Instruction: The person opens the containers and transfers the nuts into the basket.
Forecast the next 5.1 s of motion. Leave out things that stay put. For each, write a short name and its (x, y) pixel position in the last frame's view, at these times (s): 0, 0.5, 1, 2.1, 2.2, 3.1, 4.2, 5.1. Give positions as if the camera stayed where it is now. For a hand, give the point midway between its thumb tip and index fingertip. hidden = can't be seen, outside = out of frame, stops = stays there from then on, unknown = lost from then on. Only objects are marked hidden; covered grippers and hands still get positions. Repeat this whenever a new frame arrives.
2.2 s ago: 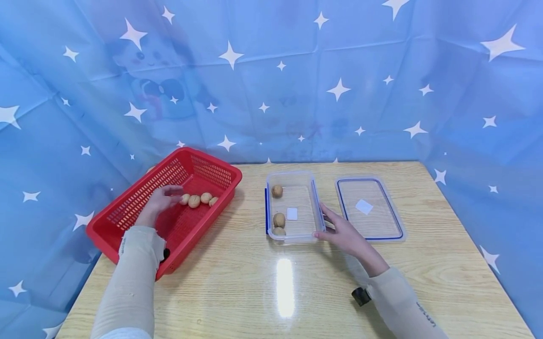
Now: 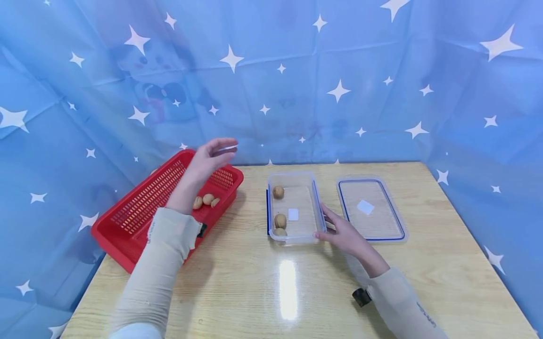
walnut: (281, 220) (281, 220) hidden (314, 228) (313, 228) (315, 224) (299, 193) (239, 153)
left hand: (242, 148) (294, 185) (313, 202) (322, 230) (322, 230) (323, 224) (307, 190) (246, 151)

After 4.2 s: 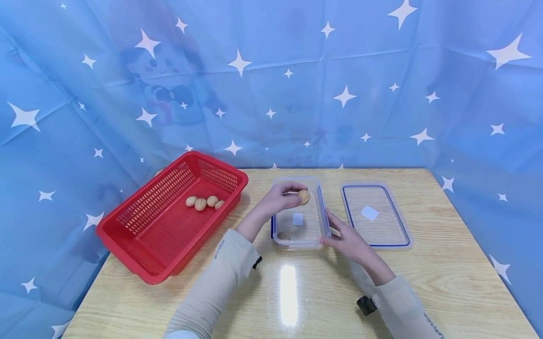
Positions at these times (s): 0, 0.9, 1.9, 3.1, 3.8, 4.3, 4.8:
walnut: (304, 196) (246, 156) (184, 174) hidden (188, 206) stops
left hand: (312, 194) (253, 154) (186, 171) unknown

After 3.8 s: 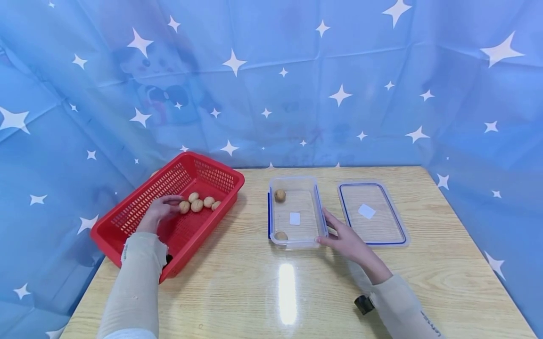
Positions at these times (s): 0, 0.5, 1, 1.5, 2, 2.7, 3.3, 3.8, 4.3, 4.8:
walnut: (280, 196) (280, 196) (280, 196) (280, 196) (280, 196) (280, 196) (297, 202) (310, 207) stops
left hand: (188, 201) (179, 186) (184, 163) (205, 144) (238, 143) (295, 179) (302, 193) (316, 207) stops

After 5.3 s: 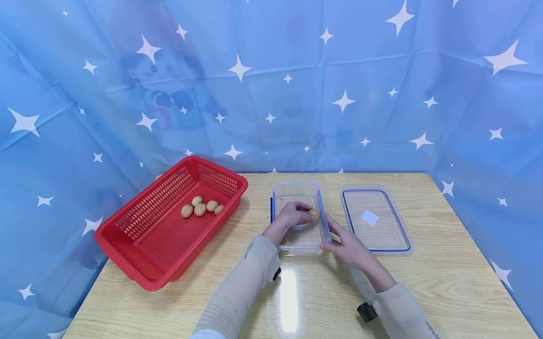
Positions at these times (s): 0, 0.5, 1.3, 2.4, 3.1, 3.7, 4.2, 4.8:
walnut: (314, 214) (314, 214) (310, 201) (221, 152) (178, 192) (191, 204) stops
left hand: (321, 214) (321, 213) (317, 200) (227, 151) (183, 190) (193, 202) (191, 181) (222, 148)

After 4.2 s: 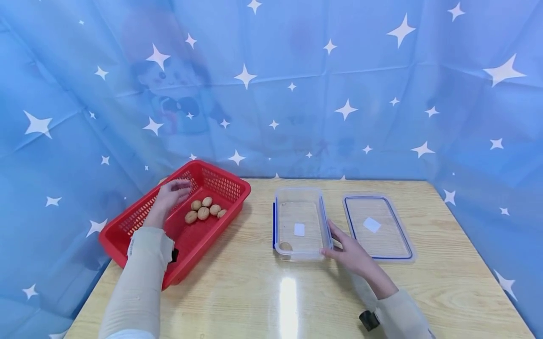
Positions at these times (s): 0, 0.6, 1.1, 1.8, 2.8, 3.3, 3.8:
walnut: (285, 248) (285, 248) (285, 248) hidden (319, 232) (313, 214) (292, 173)
left hand: (195, 184) (227, 153) (291, 188) (321, 251) (326, 231) (320, 213) (300, 174)

